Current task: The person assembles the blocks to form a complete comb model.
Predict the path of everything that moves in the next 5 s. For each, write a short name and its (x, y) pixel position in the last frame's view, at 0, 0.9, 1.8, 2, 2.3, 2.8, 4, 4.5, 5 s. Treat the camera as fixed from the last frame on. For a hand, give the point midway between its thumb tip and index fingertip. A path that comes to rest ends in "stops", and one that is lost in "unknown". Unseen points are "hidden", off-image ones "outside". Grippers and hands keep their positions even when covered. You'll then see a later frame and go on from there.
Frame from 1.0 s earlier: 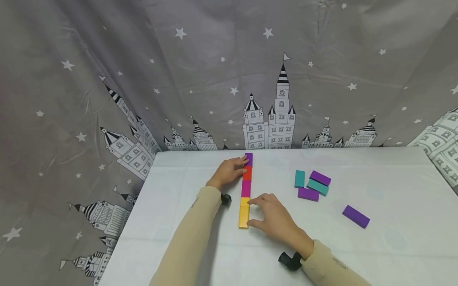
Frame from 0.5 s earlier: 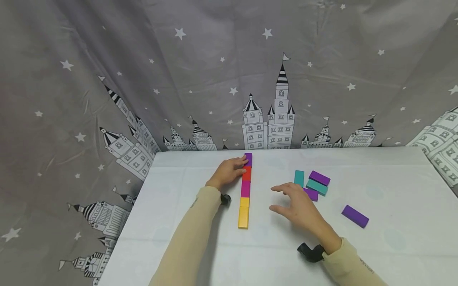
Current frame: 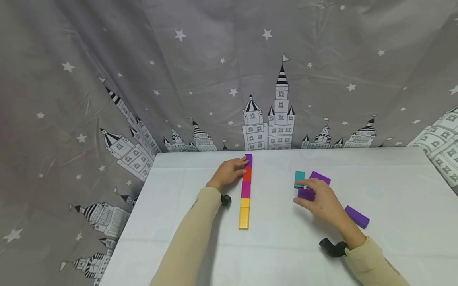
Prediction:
purple rectangular block: (306, 194) (309, 195) (305, 204) (304, 204) (303, 204) (295, 207) (258, 225) (249, 236) (246, 244)
right hand: (286, 191) (297, 195) (293, 204) (295, 204) (294, 203) (285, 206) (249, 226) (240, 236) (237, 245)

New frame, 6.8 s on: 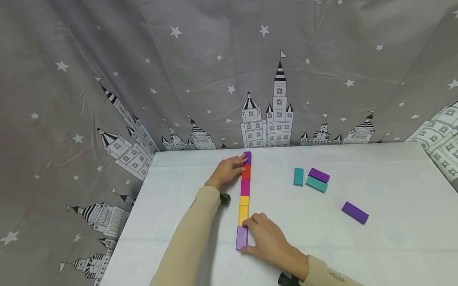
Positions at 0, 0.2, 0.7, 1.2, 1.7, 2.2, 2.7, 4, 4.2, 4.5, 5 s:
teal rectangular block: (298, 176) (298, 176) (298, 176) (298, 176) (298, 176) (298, 177) (293, 176) (290, 173) (287, 172) (282, 166) (270, 159)
right hand: (233, 238) (236, 230) (261, 197) (280, 175) (286, 172) (287, 174) (284, 175) (285, 173) (282, 171) (276, 165) (265, 159)

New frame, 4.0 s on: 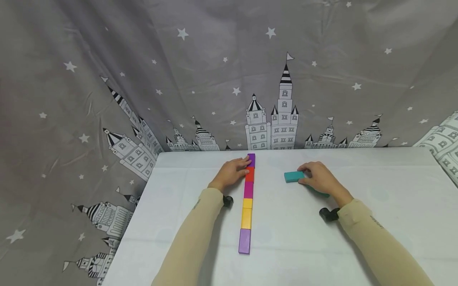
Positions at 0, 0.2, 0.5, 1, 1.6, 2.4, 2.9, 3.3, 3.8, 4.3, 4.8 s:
teal rectangular block: (294, 176) (291, 174) (286, 169) (274, 162) (267, 159) (263, 157) stops
right hand: (289, 175) (286, 173) (280, 168) (269, 161) (263, 158) (259, 157) (259, 156) (270, 150) (289, 151) (308, 164) (316, 181)

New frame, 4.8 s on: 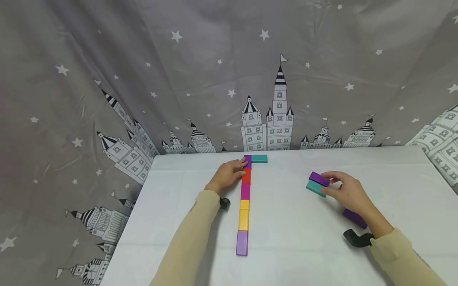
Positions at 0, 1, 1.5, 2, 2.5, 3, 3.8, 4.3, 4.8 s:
teal rectangular block: (316, 188) (316, 190) (315, 192) (315, 192) (312, 185) (299, 175) (278, 169) (270, 169) (264, 169)
right hand: (312, 181) (314, 193) (312, 195) (313, 195) (308, 186) (297, 176) (275, 169) (266, 169) (261, 170)

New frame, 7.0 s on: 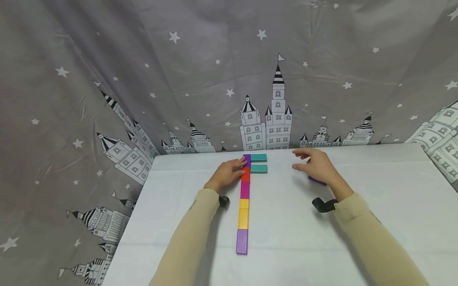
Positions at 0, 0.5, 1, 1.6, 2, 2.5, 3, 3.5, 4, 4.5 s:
purple rectangular block: (317, 180) (317, 180) (317, 180) (319, 178) (318, 177) (319, 178) (311, 171) (299, 173) (282, 177) (270, 180)
right hand: (284, 159) (305, 164) (312, 172) (311, 178) (312, 180) (314, 181) (306, 174) (294, 175) (278, 178) (265, 180)

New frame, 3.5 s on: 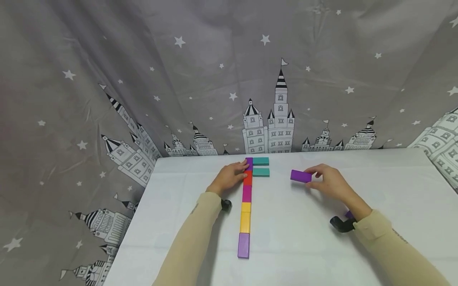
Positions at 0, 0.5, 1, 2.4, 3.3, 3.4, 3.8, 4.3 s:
purple rectangular block: (301, 176) (285, 180) (272, 183) (261, 184) stops
right hand: (296, 178) (280, 181) (267, 183) (256, 184) (266, 178) (269, 177) (288, 180) (318, 192)

